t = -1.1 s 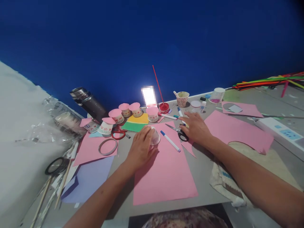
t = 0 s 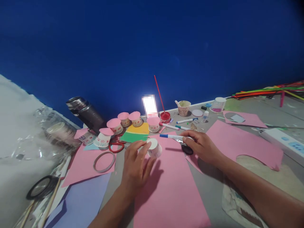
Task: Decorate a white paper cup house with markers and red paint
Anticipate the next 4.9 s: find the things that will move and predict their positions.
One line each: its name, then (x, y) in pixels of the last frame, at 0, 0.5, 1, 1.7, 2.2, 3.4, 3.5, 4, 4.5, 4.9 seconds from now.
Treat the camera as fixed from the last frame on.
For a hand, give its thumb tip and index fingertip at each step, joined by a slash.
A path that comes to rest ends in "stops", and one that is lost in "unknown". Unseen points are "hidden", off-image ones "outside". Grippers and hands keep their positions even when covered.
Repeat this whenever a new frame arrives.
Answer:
white paper cup with drawn windows: (154, 148) (155, 147) (155, 148) (155, 147) (156, 148) (155, 155) (156, 157) (156, 157) stops
white marker with indigo cap: (173, 137) (176, 144) (178, 162) (178, 162) (173, 170) (188, 136) stops
white marker with green end: (187, 129) (187, 129) (188, 128) (203, 148) (178, 164) (184, 163) (180, 164) (178, 169) (176, 172) (178, 168)
green marker cap: (178, 126) (178, 126) (179, 125) (147, 167) hidden (130, 154) stops
left hand: (151, 155)/(152, 143) (156, 157)/(156, 142) (153, 155)/(156, 145) (147, 167)/(146, 175) (153, 160)/(153, 143) (154, 165)/(157, 142) (155, 167)/(158, 143) stops
right hand: (184, 138)/(179, 140) (181, 139)/(181, 142) (190, 127)/(190, 128) (194, 138)/(192, 145) (182, 172)/(176, 169) (181, 158)/(178, 159) (179, 160)/(177, 162) (178, 165)/(176, 170) (178, 167)/(175, 171) (179, 163)/(178, 167)

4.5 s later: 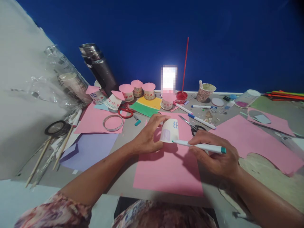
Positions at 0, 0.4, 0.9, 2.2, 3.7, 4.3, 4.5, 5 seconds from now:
white marker with green end: (200, 146) (203, 144) (210, 141) (221, 140) (210, 146) (209, 143) (212, 143) (217, 139)
left hand: (163, 141)/(173, 119) (162, 141)/(171, 118) (163, 141)/(170, 117) (170, 142)/(167, 117) (171, 146)/(173, 122) (170, 147)/(172, 122) (170, 146)/(171, 121) (170, 145)/(168, 120)
right hand: (192, 144)/(189, 146) (194, 142)/(193, 144) (198, 141)/(195, 143) (205, 138)/(203, 143) (194, 145)/(191, 147) (195, 142)/(192, 145) (196, 141)/(193, 144) (200, 139)/(197, 142)

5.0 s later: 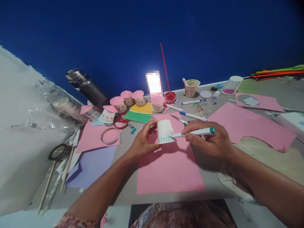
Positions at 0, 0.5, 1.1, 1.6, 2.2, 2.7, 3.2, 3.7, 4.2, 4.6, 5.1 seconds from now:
white paper cup with drawn windows: (165, 132) (165, 131) (165, 131) (164, 132) (168, 137) (166, 134) (166, 134) (166, 132) stops
white marker with green end: (192, 134) (195, 133) (197, 130) (186, 120) (178, 125) (190, 138) (188, 137) (190, 136) (193, 135) (195, 131) (198, 128)
right hand: (185, 135)/(183, 139) (188, 133)/(186, 138) (189, 131)/(188, 136) (176, 142)/(175, 117) (174, 147)/(169, 123) (183, 139)/(181, 141) (180, 139)/(178, 141) (184, 137)/(181, 139) (187, 135)/(184, 138) (188, 132)/(186, 136) (191, 127)/(189, 131)

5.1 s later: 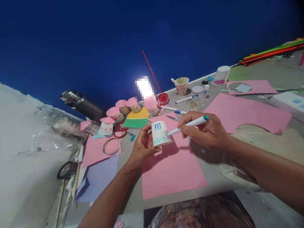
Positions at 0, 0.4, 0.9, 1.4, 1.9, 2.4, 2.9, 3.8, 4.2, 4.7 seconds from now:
white paper cup with drawn windows: (160, 134) (160, 133) (156, 131) (157, 131) (157, 132) (157, 132) (157, 132) (157, 132) (158, 131) (154, 125)
white marker with green end: (188, 127) (188, 126) (188, 114) (184, 117) (185, 118) (184, 116) (179, 126) (186, 125) (186, 114) (187, 110)
green marker cap: (133, 137) (133, 137) (133, 137) (133, 137) (133, 137) (134, 137) (151, 141) (159, 149) (154, 148) (149, 146)
left hand: (162, 149)/(152, 126) (162, 149)/(152, 125) (158, 141)/(149, 125) (162, 144)/(155, 124) (131, 134)/(134, 136) (133, 140)/(132, 141) (155, 142)/(157, 140) (160, 150)/(163, 150) (159, 142)/(155, 128) (151, 133)/(143, 116)
right hand: (181, 127)/(179, 131) (181, 125)/(181, 131) (182, 116)/(176, 113) (178, 118)/(173, 116) (179, 120)/(174, 119) (180, 118)/(178, 119) (177, 122)/(178, 126) (180, 120)/(182, 128) (181, 109)/(184, 118) (182, 106)/(185, 113)

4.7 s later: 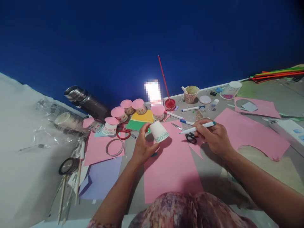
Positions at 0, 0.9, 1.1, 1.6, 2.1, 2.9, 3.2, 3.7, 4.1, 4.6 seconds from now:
white paper cup with drawn windows: (159, 132) (164, 139) (164, 140) (164, 139) (165, 138) stops
white marker with green end: (197, 128) (187, 151) (187, 150) (189, 148) (192, 147) (196, 144) (194, 146) (194, 145) (197, 142) (197, 142)
left hand: (157, 141)/(150, 123) (171, 148)/(161, 128) (172, 149)/(161, 128) (172, 148)/(161, 127) (171, 147)/(160, 130) (168, 147)/(159, 130) stops
right hand: (194, 124)/(195, 129) (181, 150)/(179, 153) (181, 150)/(179, 153) (183, 148)/(181, 151) (186, 146)/(184, 148) (190, 143)/(187, 145) (187, 145)/(186, 147) (189, 144)/(186, 146) (192, 142)/(190, 144) (193, 142)/(190, 144)

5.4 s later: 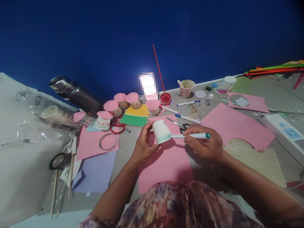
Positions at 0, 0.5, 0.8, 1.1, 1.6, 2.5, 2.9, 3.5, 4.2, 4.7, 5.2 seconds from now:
white paper cup with drawn windows: (161, 132) (161, 131) (161, 131) (161, 131) (161, 131) (160, 131) (160, 132) (160, 137) (161, 138) stops
white marker with green end: (190, 136) (191, 135) (195, 132) (193, 134) (194, 133) (196, 131) (196, 134) (183, 140) (179, 143) (179, 146) (177, 147)
left hand: (164, 143)/(154, 121) (164, 143)/(154, 123) (163, 143)/(153, 123) (163, 143)/(153, 123) (162, 144)/(153, 123) (162, 144)/(152, 122) (163, 146)/(156, 123) (166, 143)/(157, 124) (171, 147)/(160, 125) stops
right hand: (185, 135)/(182, 139) (186, 134)/(184, 139) (191, 131)/(188, 134) (189, 134)/(186, 138) (191, 131)/(189, 135) (193, 129)/(191, 133) (192, 133)/(190, 135) (179, 139)/(177, 142) (175, 143)/(173, 146) (174, 145)/(172, 148) (173, 147)/(171, 150)

